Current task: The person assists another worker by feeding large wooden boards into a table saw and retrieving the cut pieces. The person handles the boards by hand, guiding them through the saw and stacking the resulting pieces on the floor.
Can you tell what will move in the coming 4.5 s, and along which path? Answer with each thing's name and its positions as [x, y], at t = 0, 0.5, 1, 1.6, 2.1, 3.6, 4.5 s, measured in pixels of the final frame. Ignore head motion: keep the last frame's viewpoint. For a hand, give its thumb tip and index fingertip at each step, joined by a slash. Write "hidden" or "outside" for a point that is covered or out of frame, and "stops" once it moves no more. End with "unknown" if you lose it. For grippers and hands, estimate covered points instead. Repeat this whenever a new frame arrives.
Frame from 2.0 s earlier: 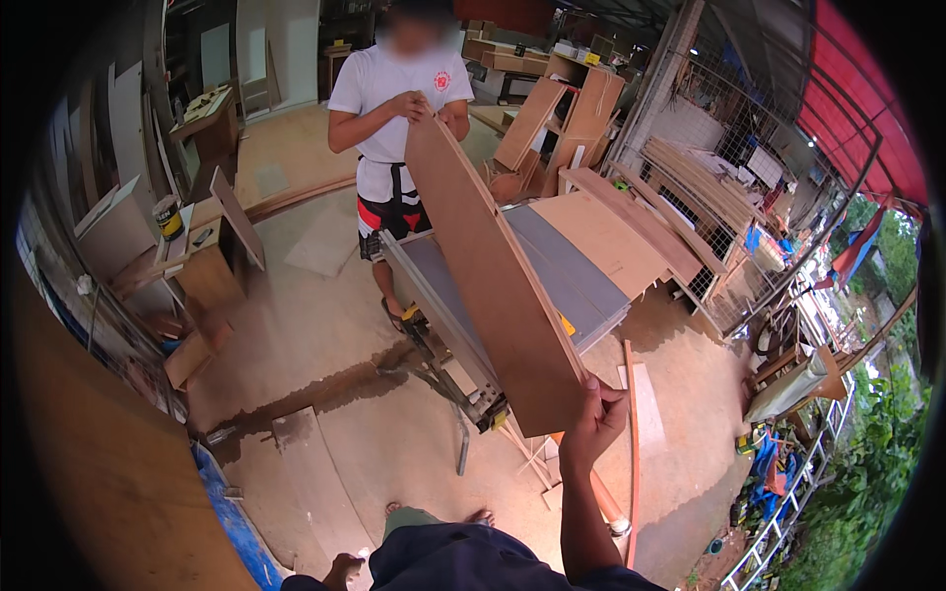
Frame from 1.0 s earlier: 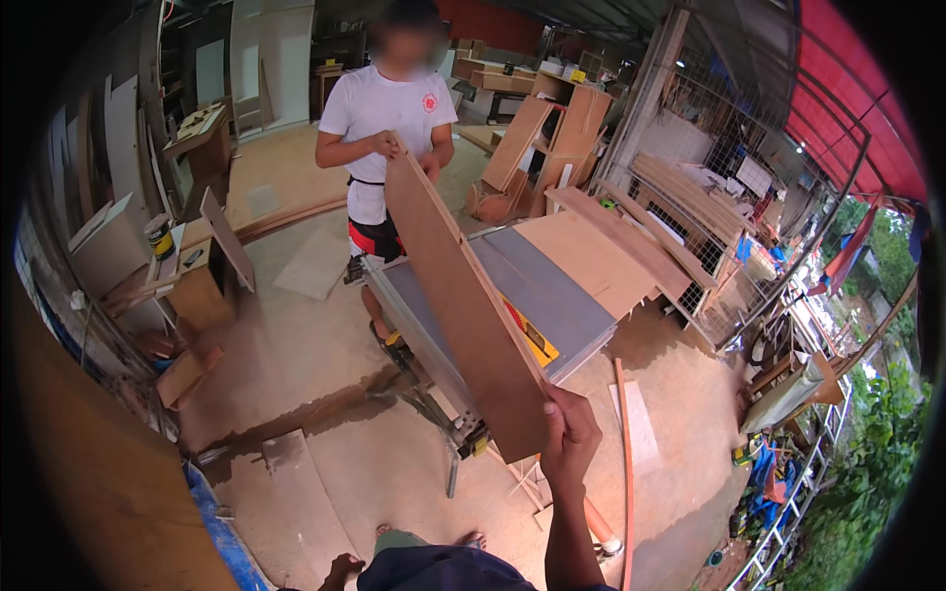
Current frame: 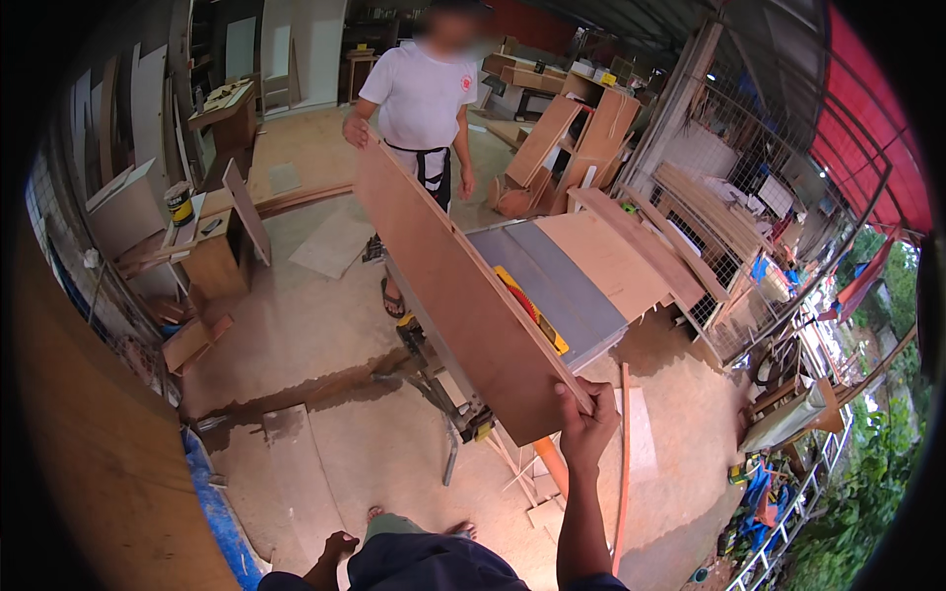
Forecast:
long brown plywood board stack: [460, 293] [436, 319] [410, 319] [410, 417] [462, 492] [464, 520] [420, 457]
left hand: [358, 540]/[353, 543] [353, 525]/[351, 526] [322, 528]/[325, 529] [338, 375]/[383, 379] [331, 398]/[359, 405] [312, 423]/[351, 422] [349, 425]/[390, 414]
right hand: [564, 387]/[575, 387] [547, 374]/[559, 374] [539, 367]/[552, 370] [478, 475]/[509, 473] [586, 540]/[609, 540] [628, 579]/[633, 575] [561, 559]/[560, 541]

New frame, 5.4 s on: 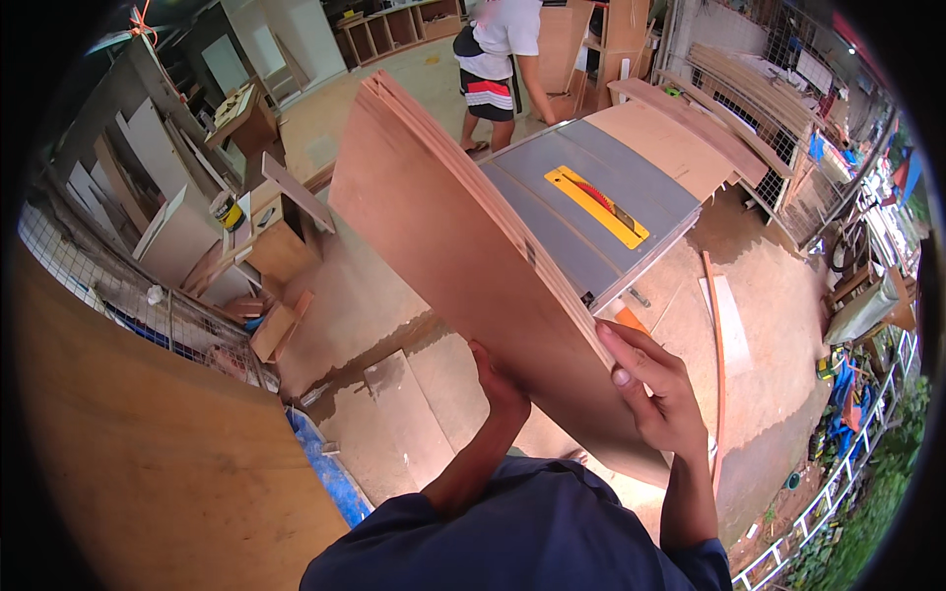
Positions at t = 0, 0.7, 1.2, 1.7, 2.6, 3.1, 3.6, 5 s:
long brown plywood board stack: [476, 273] [534, 260] [497, 283] [433, 342] [326, 288] [260, 345] [261, 418] [248, 460]
left hand: [468, 345]/[492, 321] [450, 353]/[461, 324] [406, 364]/[413, 340] [353, 388]/[358, 402] [314, 309]/[310, 315] [283, 329]/[270, 349] [272, 423]/[261, 417] [231, 475]/[222, 466]
right hand: [622, 372]/[601, 333] [642, 299]/[660, 214] [623, 279]/[656, 222] [543, 348]/[552, 307] [336, 257]/[331, 245] [258, 338]/[264, 333] [261, 411]/[269, 399] [383, 359]/[393, 360]

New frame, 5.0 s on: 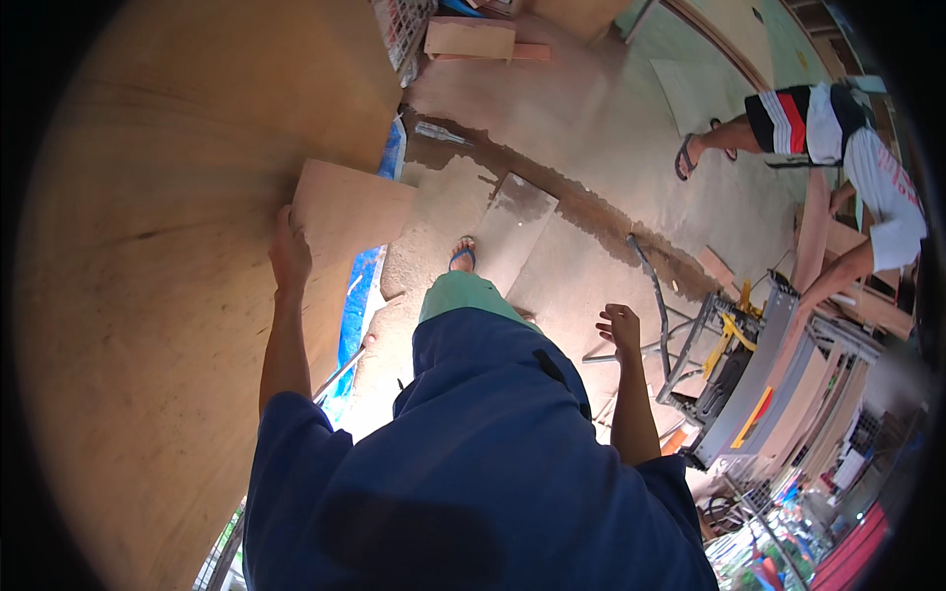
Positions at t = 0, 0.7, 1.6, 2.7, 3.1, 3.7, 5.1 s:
long brown plywood board stack: [343, 229] [357, 215] hidden hidden hidden hidden hidden
left hand: [297, 230]/[290, 206] [311, 210]/[272, 183] [579, 332]/[587, 320] [689, 426]/[694, 426] [707, 447]/[713, 447] [699, 448]/[719, 437] [699, 457]/[707, 447]
right hand: [608, 307]/[606, 308] [557, 400]/[555, 397] [555, 390]/[546, 392] [539, 441]/[529, 438] [547, 462]/[542, 460] [553, 483]/[548, 481] [593, 469]/[587, 465]

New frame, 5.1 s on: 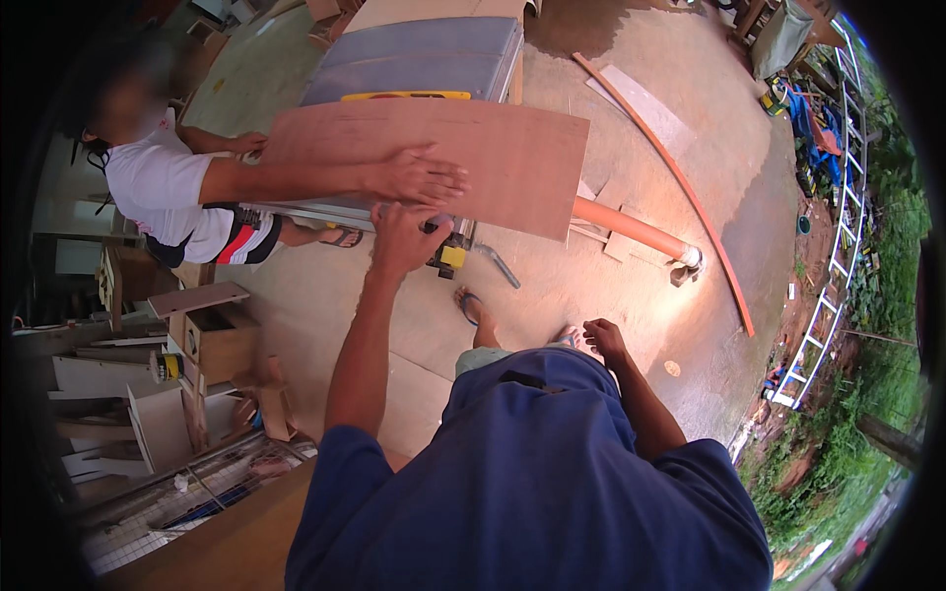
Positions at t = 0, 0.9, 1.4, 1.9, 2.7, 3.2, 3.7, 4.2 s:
wide reddish plywood board stack: [429, 152] [429, 152] [468, 161] [485, 166] [529, 170] [555, 175] [593, 185] [604, 190]
left hand: [448, 226]/[437, 210] [447, 224]/[435, 210] [448, 222]/[429, 222] [447, 221]/[427, 221] [448, 223]/[431, 217] [444, 227]/[432, 197] [456, 234]/[453, 207] [492, 243]/[489, 211]
right hand: [586, 323]/[584, 328] [598, 251]/[587, 249] [622, 247]/[612, 242] [639, 251]/[628, 245] [627, 240]/[620, 234] [637, 240]/[630, 235] [681, 254]/[670, 245] [686, 265]/[677, 256]

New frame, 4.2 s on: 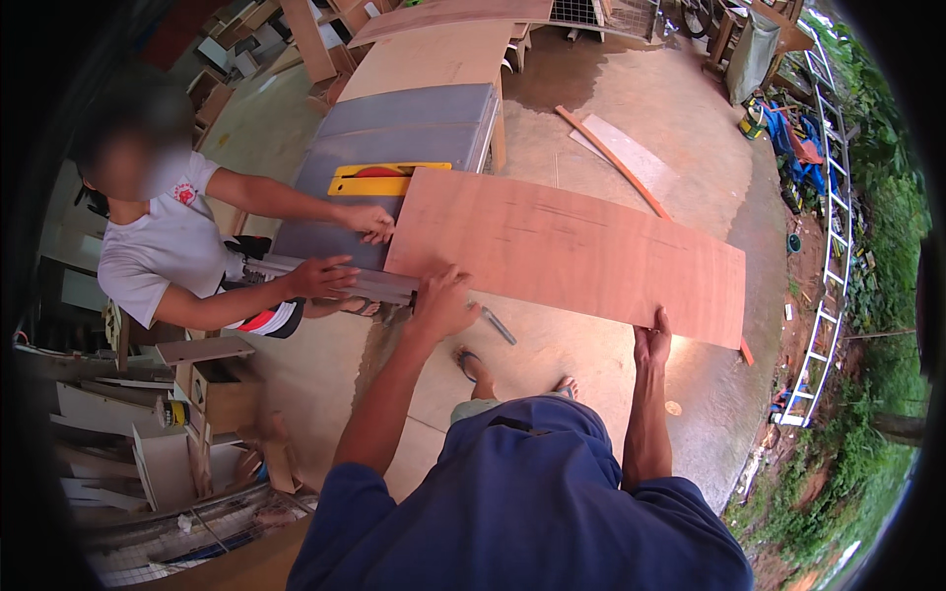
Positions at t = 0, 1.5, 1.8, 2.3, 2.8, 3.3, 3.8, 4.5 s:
wide reddish plywood board stack: [569, 251] [578, 322] [505, 271] [181, 237] [246, 237] stops
left hand: [473, 308]/[470, 278] [440, 377]/[459, 364] [308, 371]/[306, 352] [265, 428]/[245, 432] [376, 430]/[368, 429] [422, 412]/[408, 404] [422, 326]/[380, 309] [428, 311]/[404, 285]
right hand: [665, 308]/[657, 301] [811, 349]/[798, 325] [710, 297]/[698, 265] [210, 253]/[211, 244] [274, 392]/[266, 388] [589, 381]/[600, 387] [607, 429]/[606, 426] [611, 399]/[607, 402]

